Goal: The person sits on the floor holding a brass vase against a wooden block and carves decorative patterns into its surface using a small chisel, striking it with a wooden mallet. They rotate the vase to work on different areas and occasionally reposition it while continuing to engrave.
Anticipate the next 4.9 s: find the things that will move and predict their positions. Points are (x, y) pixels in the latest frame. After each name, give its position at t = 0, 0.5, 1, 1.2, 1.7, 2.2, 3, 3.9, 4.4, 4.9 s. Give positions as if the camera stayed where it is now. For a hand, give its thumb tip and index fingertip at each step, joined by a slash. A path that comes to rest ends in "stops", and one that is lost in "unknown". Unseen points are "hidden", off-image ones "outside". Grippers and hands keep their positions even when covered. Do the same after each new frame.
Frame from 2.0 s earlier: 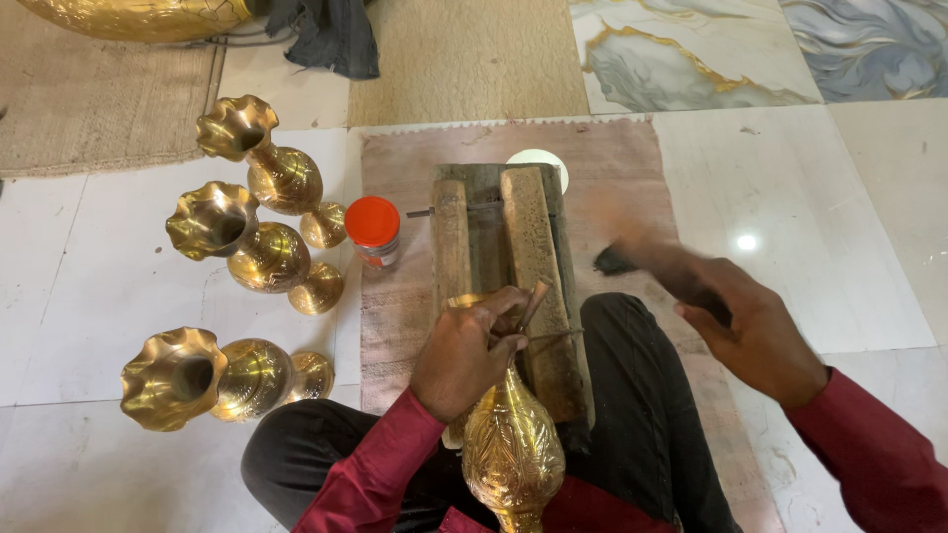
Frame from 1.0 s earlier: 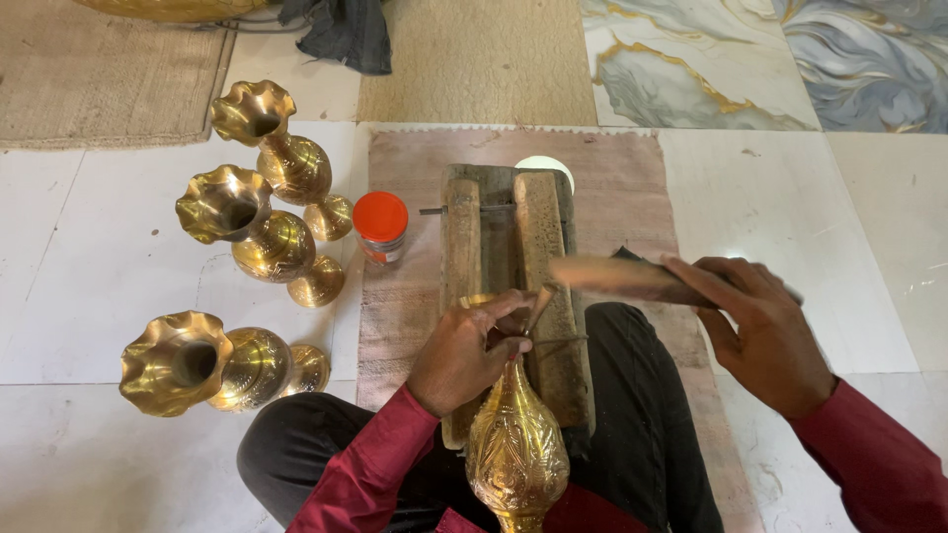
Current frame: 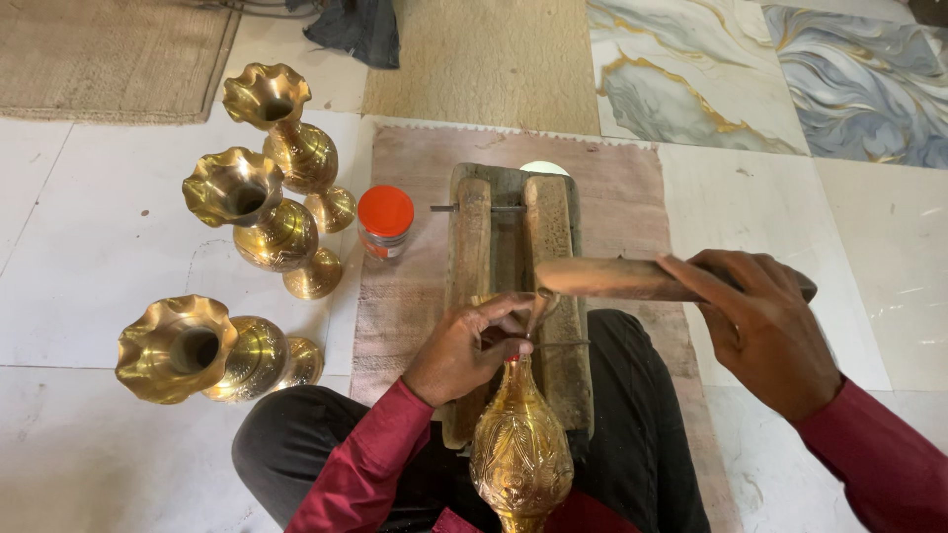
engraved brass vase: (520, 441) (522, 440) (526, 440) (526, 441) (529, 442) (529, 442) (518, 434) (499, 442) (510, 448) (510, 448)
small chisel: (535, 315) (528, 314) (520, 314) (517, 316) (511, 318) (511, 320) (432, 374) (460, 349) (527, 325) (532, 317)
wooden mallet stick: (659, 280) (661, 269) (652, 264) (659, 266) (632, 245) (640, 233) (589, 417) (564, 418) (645, 323) (661, 252)
left hand: (528, 349)/(538, 298) (522, 349)/(527, 307) (517, 349)/(524, 303) (519, 349)/(525, 308) (512, 351)/(514, 312) (514, 351)/(513, 305) (456, 384)/(413, 354) (485, 363)/(467, 344) (520, 357)/(526, 306) (524, 351)/(532, 305)
right hand: (700, 305)/(669, 259) (698, 290)/(664, 242) (687, 288)/(656, 240) (698, 285)/(649, 239) (673, 275)/(647, 217) (646, 271)/(639, 204) (546, 490)/(572, 432) (562, 469)/(554, 448) (669, 375)/(667, 310) (672, 320)/(667, 257)

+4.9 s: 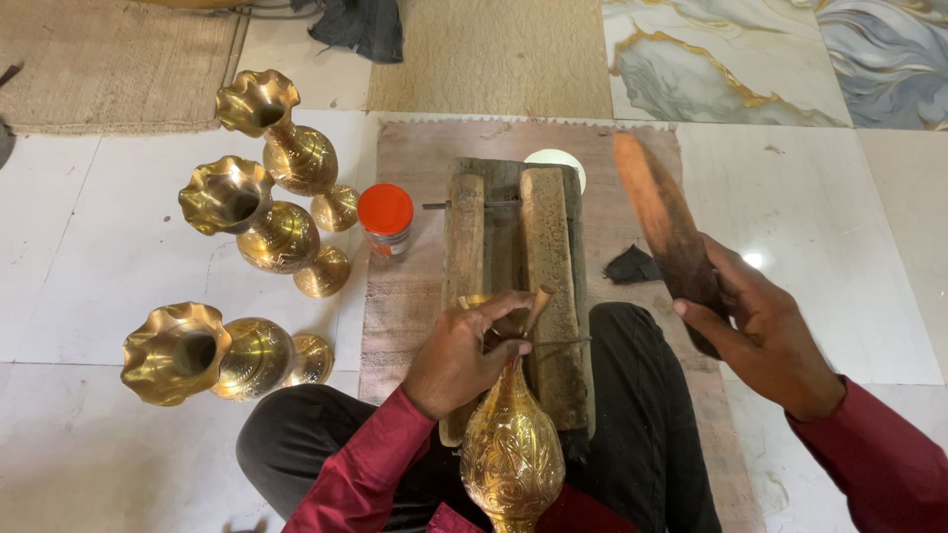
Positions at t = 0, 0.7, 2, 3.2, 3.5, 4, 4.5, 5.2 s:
engraved brass vase: (512, 444) (512, 444) (514, 443) (504, 432) (505, 432) (498, 435) (495, 432) (500, 438)
small chisel: (535, 312) (537, 312) (530, 316) (449, 350) (450, 354) (455, 348) (452, 365) (407, 334)
wooden mallet stick: (671, 241) (665, 280) (675, 270) (548, 370) (560, 396) (541, 377) (538, 383) (743, 369)
left hand: (527, 347)/(535, 300) (527, 345)/(537, 298) (526, 349)/(534, 296) (490, 383)/(465, 334) (487, 395)/(463, 331) (491, 398)/(467, 365) (479, 395)/(455, 377) (421, 349)/(402, 334)
right hand: (684, 313)/(677, 247) (715, 308)/(673, 261) (720, 297)/(677, 256) (533, 465)/(552, 347) (531, 477)/(572, 354) (503, 484)/(558, 371) (506, 488)/(548, 377) (689, 416)/(723, 361)

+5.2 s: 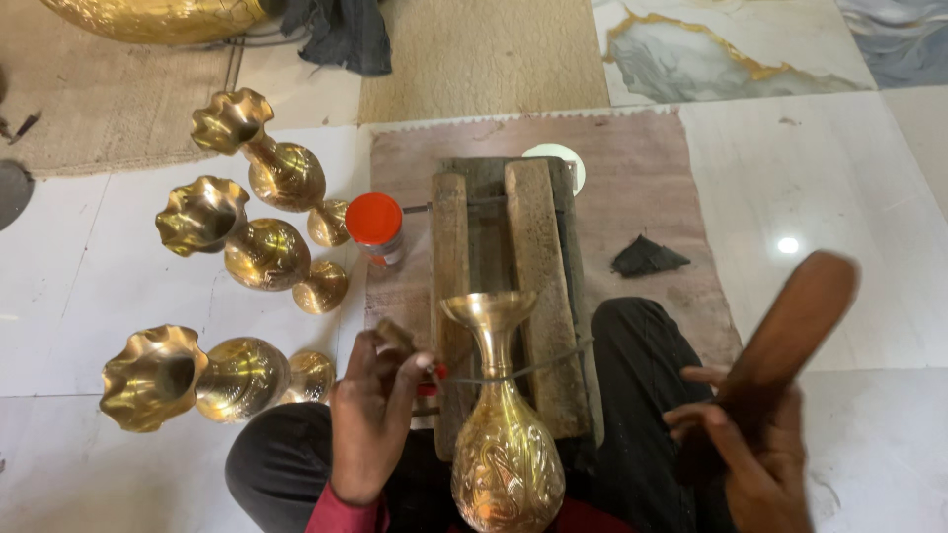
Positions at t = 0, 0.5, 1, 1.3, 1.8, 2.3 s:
small chisel: (406, 345) (449, 301) (465, 313) (469, 307) (473, 312) (482, 310)
wooden mallet stick: (770, 360) (648, 343) (625, 303) (606, 299) (573, 297) (596, 289)
left hand: (420, 360)/(401, 346) (475, 325)/(467, 310) (481, 327)/(469, 302) (477, 325)/(468, 294) (478, 320)/(468, 296) (488, 313)/(489, 286)
right hand: (713, 416)/(748, 353) (666, 416)/(686, 339) (686, 361)/(680, 310) (692, 352)/(658, 302) (671, 339)/(636, 296) (686, 333)/(660, 293)

